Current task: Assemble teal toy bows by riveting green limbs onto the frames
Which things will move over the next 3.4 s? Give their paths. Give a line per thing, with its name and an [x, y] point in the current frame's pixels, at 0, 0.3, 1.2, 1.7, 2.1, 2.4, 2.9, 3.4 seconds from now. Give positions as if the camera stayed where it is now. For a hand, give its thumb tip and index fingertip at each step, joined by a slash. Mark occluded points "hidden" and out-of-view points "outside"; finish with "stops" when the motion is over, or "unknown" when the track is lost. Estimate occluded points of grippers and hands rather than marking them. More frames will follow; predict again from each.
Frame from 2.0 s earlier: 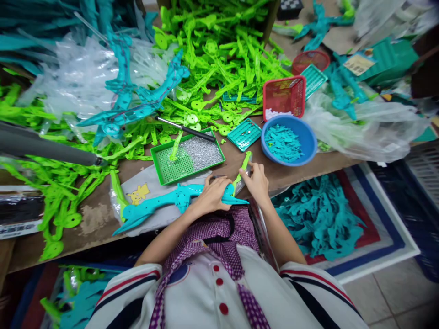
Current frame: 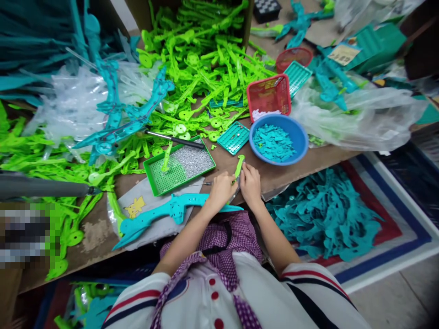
green bow limb: [238, 169] [238, 169] [238, 170] [232, 169] [231, 171] [228, 171] [232, 169] [232, 172]
left hand: [235, 180]/[235, 181] [236, 180]/[236, 182] [238, 183]/[236, 181] [232, 182]/[232, 170] [231, 185]/[232, 173] [230, 184]/[230, 181] [231, 185]/[231, 175] [231, 188]/[233, 177]
right hand: [242, 172]/[240, 163] [242, 172]/[240, 163] [242, 166]/[241, 155] [237, 162]/[235, 153] [235, 162]/[233, 152] [228, 159]/[228, 149] [238, 157]/[232, 148] [243, 167]/[231, 157]

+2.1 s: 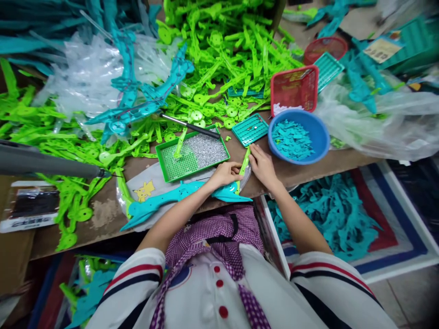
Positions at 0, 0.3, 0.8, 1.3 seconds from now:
right hand: [250, 156]/[248, 146] [248, 152]/[247, 141] [256, 150]/[249, 140] [257, 161]/[245, 150]

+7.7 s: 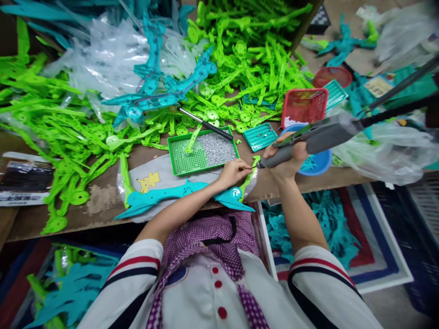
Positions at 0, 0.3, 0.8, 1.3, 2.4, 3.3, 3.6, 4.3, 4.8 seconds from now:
green bow limb: [252, 172] [250, 172] [252, 169] [253, 168] [252, 164] [252, 163] [252, 163] [249, 169] [250, 169]
grey corded electric screwdriver: [314, 141] [302, 145] [306, 137] [296, 127] [208, 129] [202, 131] [203, 129] [298, 159] [297, 158]
left hand: [252, 171]/[252, 171] [250, 172]/[250, 173] [252, 180]/[250, 177] [251, 179]/[249, 176] [240, 189]/[237, 182] [239, 187]/[235, 180] [240, 187]/[236, 180] [239, 186]/[240, 182] [240, 186]/[238, 182]
right hand: [300, 143]/[278, 142] [286, 147]/[272, 147] [297, 134]/[287, 134] [284, 128]/[275, 131] [194, 134]/[191, 138] [188, 139]/[188, 141] [191, 137]/[189, 138] [295, 160]/[278, 155] [286, 162]/[272, 158]

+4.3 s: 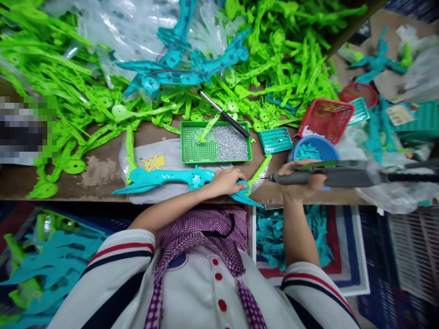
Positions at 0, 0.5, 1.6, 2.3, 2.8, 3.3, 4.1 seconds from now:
green bow limb: [259, 171] [260, 171] hidden [265, 159] [258, 174] [263, 172] [264, 170]
grey corded electric screwdriver: [326, 174] [324, 172] [245, 98] [233, 99] [315, 127] [365, 200] [380, 215]
right hand: [325, 175]/[301, 164] [311, 173]/[291, 166] [234, 103]/[224, 108] [222, 103]/[216, 108] [315, 130]/[276, 126] [333, 193]/[291, 170] [334, 199]/[304, 180]

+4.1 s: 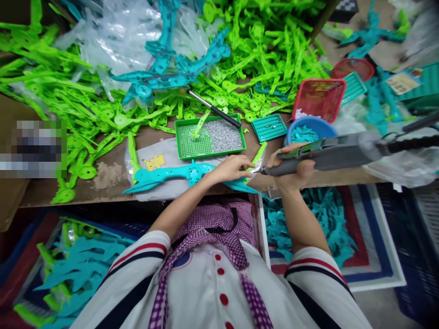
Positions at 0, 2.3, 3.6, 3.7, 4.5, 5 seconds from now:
teal toy bow frame: [193, 173] [192, 171] [211, 174] [211, 174] [214, 180] [197, 172]
green bow limb: [258, 156] [252, 168] [269, 144] [269, 142] [266, 146] [261, 152]
grey corded electric screwdriver: [329, 154] [265, 89] [150, 55] stops
left hand: [251, 174]/[254, 170] [248, 181]/[248, 172] [242, 187]/[243, 181] [242, 188]/[246, 181] [240, 193]/[241, 185] [241, 198]/[237, 186]
right hand: [310, 162]/[286, 153] [252, 120]/[257, 103] [255, 166]/[248, 166] [254, 166]/[248, 168] [250, 162]/[251, 168] [250, 162]/[248, 165]

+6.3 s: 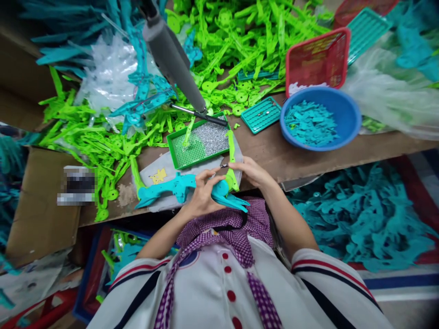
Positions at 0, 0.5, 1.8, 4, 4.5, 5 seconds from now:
grey corded electric screwdriver: [174, 64] [174, 64] [174, 64] [271, 167] [278, 154] [284, 143]
left hand: [232, 203]/[225, 176] [232, 206]/[228, 180] [239, 178]/[236, 175] stops
right hand: [227, 164]/[228, 163] [232, 189]/[238, 196] [234, 185]/[243, 190] [232, 183]/[228, 165] unknown

